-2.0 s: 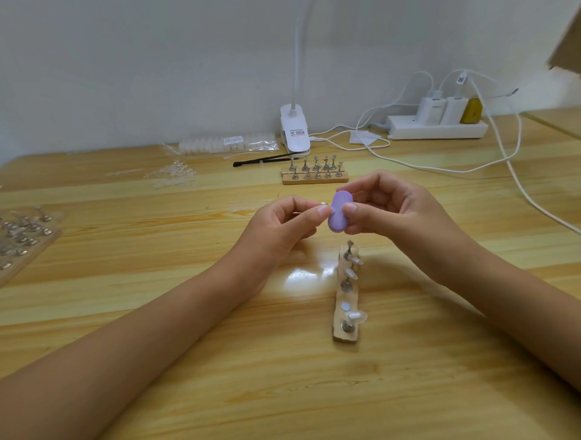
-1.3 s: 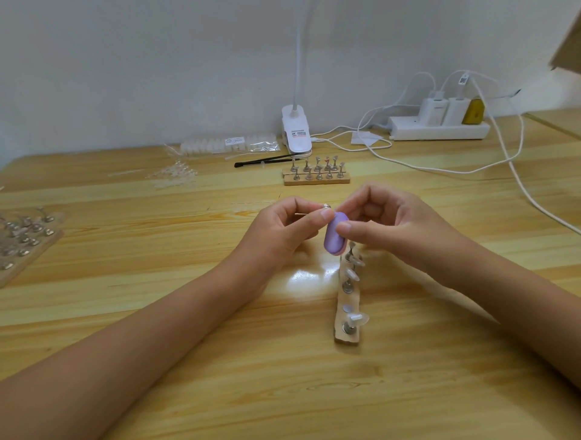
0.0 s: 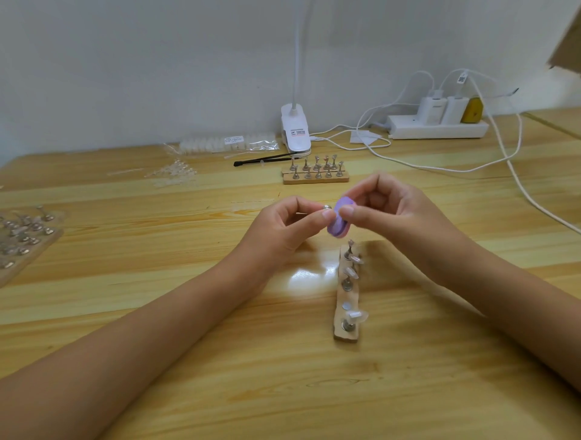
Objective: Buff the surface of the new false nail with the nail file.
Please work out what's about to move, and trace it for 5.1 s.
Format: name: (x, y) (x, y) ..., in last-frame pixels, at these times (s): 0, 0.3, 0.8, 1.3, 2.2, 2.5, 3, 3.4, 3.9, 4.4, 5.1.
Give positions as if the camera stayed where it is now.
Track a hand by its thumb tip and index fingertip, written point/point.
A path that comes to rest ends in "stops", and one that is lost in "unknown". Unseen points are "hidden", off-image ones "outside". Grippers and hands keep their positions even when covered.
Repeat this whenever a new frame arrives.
purple and pink nail buffer: (341, 217) (358, 188) (360, 193) (357, 197) (356, 202) (357, 201) (368, 181) (360, 190) (353, 190) (344, 215) (350, 202)
false nail on metal holder: (328, 210) (328, 223) (335, 277) (351, 301) hidden hidden (352, 304) stops
false nail on metal holder: (350, 322) (350, 322) (350, 322) (350, 322) hidden hidden (347, 202) (307, 203) (327, 203) (329, 198) (330, 202)
left hand: (338, 215)/(336, 216) (327, 212)/(333, 233) (341, 260)/(339, 288) (365, 282)/(333, 312) (322, 333)/(347, 312) (328, 321)/(369, 319) (367, 196)/(357, 187) (304, 184)/(308, 185) (322, 203)/(330, 190) (324, 203)/(332, 191) (323, 201)/(332, 196)
right hand: (342, 210)/(342, 203) (363, 180)/(365, 173) (364, 184)/(363, 179) (359, 189)/(358, 183) (360, 192)/(354, 187) (360, 193)/(355, 187) (377, 177)/(366, 174) (372, 185)/(355, 175) (368, 189)/(355, 176) (354, 196)/(334, 188) (339, 219)/(327, 189)

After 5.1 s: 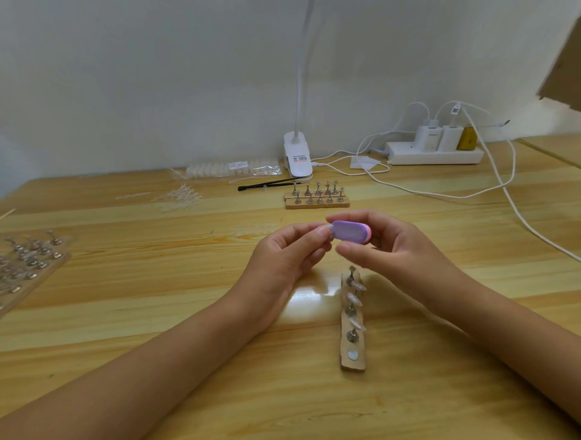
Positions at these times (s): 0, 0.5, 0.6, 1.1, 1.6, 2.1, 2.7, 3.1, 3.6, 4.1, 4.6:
purple and pink nail buffer: (350, 231) (351, 234) (371, 207) (366, 219) (372, 205) (350, 231) (344, 257) (345, 249) (347, 248) (353, 236) (345, 257)
false nail on metal holder: (330, 230) (331, 236) (330, 239) (337, 242) (337, 240) (338, 242) (337, 240) (335, 239) (337, 242) (341, 245) (333, 239)
left hand: (324, 230)/(332, 224) (327, 235)/(333, 232) (327, 237)/(332, 233) (335, 238)/(339, 236) (336, 240)/(340, 236) (338, 241)/(340, 235) (340, 240)/(339, 238) (334, 244)/(338, 238) (338, 244)/(339, 240) (343, 246)/(342, 240) (335, 241)/(334, 237)
right hand: (339, 248)/(328, 219) (346, 246)/(344, 229) (360, 218)/(363, 205) (356, 231)/(363, 210) (377, 202)/(356, 201) (355, 229)/(350, 214) (345, 254)/(343, 241) (345, 245)/(344, 234) (348, 244)/(348, 232) (349, 234)/(355, 222) (343, 253)/(349, 240)

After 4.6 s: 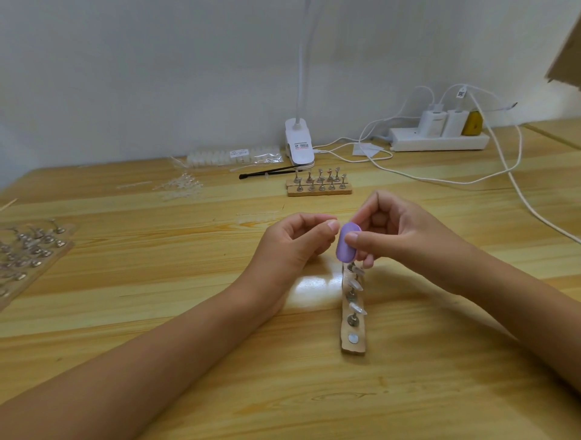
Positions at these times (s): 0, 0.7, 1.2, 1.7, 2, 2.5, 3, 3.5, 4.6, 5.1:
purple and pink nail buffer: (348, 242) (342, 227) (352, 212) (350, 218) (347, 220) (349, 223) (352, 234) (353, 225) hidden outside
left hand: (338, 227)/(337, 223) (332, 221)/(335, 214) (328, 220)/(331, 212) (337, 224)/(337, 217) (338, 226)/(339, 220) (343, 226)/(343, 221) (341, 227)/(340, 221) (337, 225)/(338, 222) unknown
right hand: (346, 237)/(351, 225) (340, 237)/(331, 207) (359, 225)/(346, 193) (361, 215)/(348, 200) (358, 216)/(347, 206) (357, 217)/(347, 210) (357, 223)/(348, 217) (360, 220)/(350, 212) unknown

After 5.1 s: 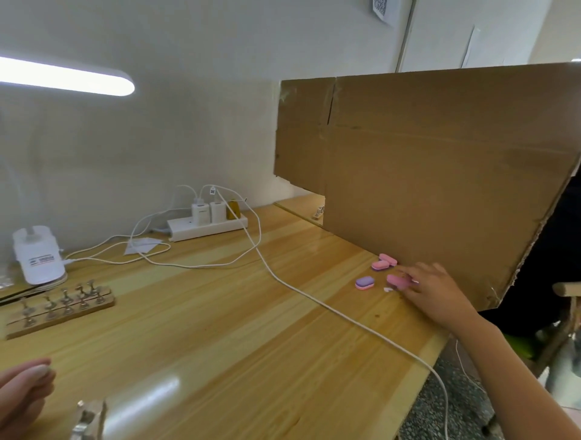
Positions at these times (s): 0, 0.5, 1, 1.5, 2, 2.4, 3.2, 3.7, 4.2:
purple and pink nail buffer: (399, 281) (199, 232) (84, 344) (59, 381) (63, 373) (58, 377) (60, 369) (61, 371) (63, 357)
false nail on metal holder: hidden (54, 366) (30, 371) (23, 370) (40, 369) (54, 375) (51, 380) (50, 377) (43, 378)
right hand: (398, 281)/(394, 265) (206, 236)/(190, 217) (80, 356)/(95, 326) (58, 374)/(56, 343) (71, 366)/(50, 343) (63, 375)/(46, 349) (65, 373)/(59, 348) (55, 384)/(65, 353) (53, 371)/(70, 335)

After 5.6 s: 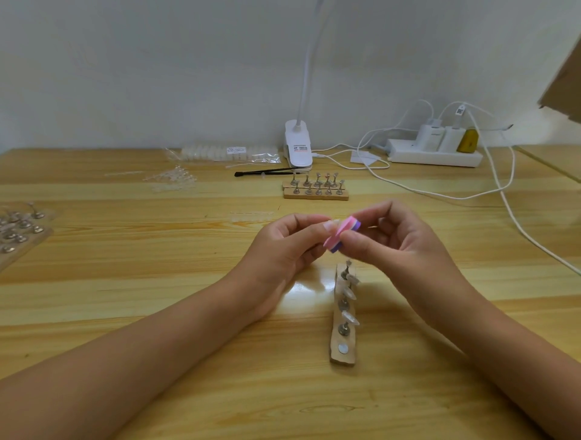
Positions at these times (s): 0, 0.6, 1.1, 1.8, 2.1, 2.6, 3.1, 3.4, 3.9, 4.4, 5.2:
purple and pink nail buffer: (341, 234) (353, 219) (348, 229) (351, 225) (346, 236) (346, 239) (363, 230) (366, 248) (366, 257) (358, 239) (413, 233)
false nail on metal holder: (332, 224) (336, 226) (332, 222) (332, 223) (333, 224) (333, 227) (352, 245) (352, 248) (353, 246) (345, 235) (349, 237)
left hand: (332, 226)/(332, 220) (333, 228)/(335, 220) (332, 226)/(343, 219) (330, 227)/(340, 221) (332, 227)/(341, 222) (334, 231)/(344, 223) (352, 248)/(354, 238) (353, 250)/(358, 241) (353, 250)/(358, 242) (352, 237)/(354, 233) (337, 240)/(342, 230)
right hand: (347, 236)/(352, 219) (356, 227)/(354, 208) (351, 232)/(349, 217) (355, 227)/(354, 217) (352, 235)/(350, 222) (355, 235)/(344, 219) (373, 228)/(355, 212) (371, 241)/(351, 226) (374, 250)/(355, 239) (369, 243)/(360, 232) (399, 235)/(393, 228)

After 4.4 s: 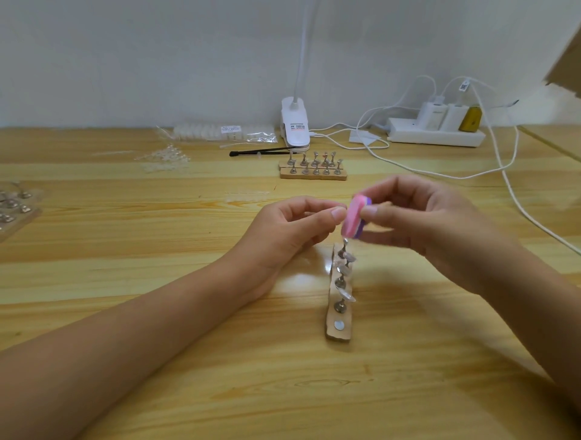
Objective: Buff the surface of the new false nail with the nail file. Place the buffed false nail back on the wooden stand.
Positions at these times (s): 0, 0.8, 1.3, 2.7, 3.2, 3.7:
purple and pink nail buffer: (356, 216) (411, 212) (413, 224) stops
false nail on metal holder: (342, 212) (346, 212) (347, 329) hidden hidden hidden
left hand: (349, 214)/(351, 210) (333, 215)/(339, 206) (354, 327)/(359, 322) unknown
right hand: (366, 219)/(358, 209) (397, 214)/(391, 207) (368, 230)/(358, 197) unknown

